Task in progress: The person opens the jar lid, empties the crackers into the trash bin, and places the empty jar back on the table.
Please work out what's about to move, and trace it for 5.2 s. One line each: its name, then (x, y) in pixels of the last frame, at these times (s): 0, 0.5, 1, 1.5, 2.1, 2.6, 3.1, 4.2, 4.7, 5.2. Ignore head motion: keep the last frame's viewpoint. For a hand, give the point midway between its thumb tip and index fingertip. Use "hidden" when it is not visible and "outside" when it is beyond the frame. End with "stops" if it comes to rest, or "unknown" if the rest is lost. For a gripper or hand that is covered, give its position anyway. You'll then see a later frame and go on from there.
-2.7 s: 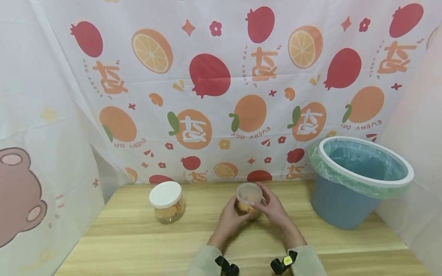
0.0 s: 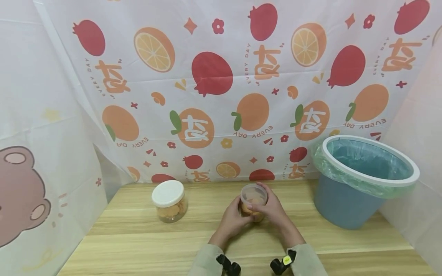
right hand: (241, 193) (241, 193) (241, 194) (239, 196) (240, 195) (240, 195) (239, 193) (248, 197) (251, 197) (248, 195)

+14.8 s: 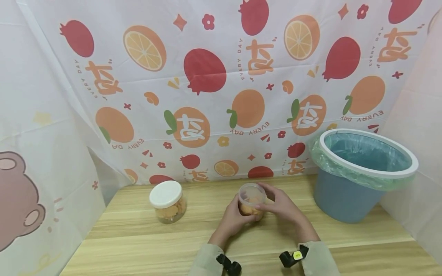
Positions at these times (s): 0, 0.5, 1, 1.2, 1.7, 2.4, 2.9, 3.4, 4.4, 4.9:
translucent round jar lid: (252, 193) (251, 193) (252, 193) (252, 193) (252, 193) (252, 193) (253, 191) (257, 188) (272, 184) (274, 187)
right hand: (245, 194) (247, 194) (244, 193) (244, 193) (242, 194) (240, 193) (241, 191) (246, 187) (262, 183) (264, 186)

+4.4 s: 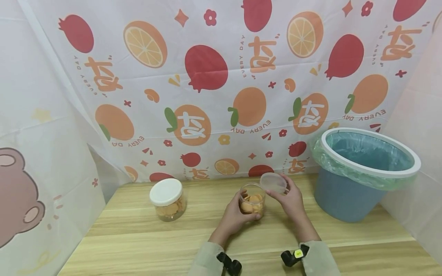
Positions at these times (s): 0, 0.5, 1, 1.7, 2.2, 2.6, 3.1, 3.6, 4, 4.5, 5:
translucent round jar lid: (273, 183) (275, 186) (276, 190) (280, 193) (280, 194) (281, 194) stops
right hand: (263, 182) (265, 185) (267, 188) (271, 192) (270, 195) (272, 196) (272, 196) (271, 196) (272, 190) (270, 173) (306, 167)

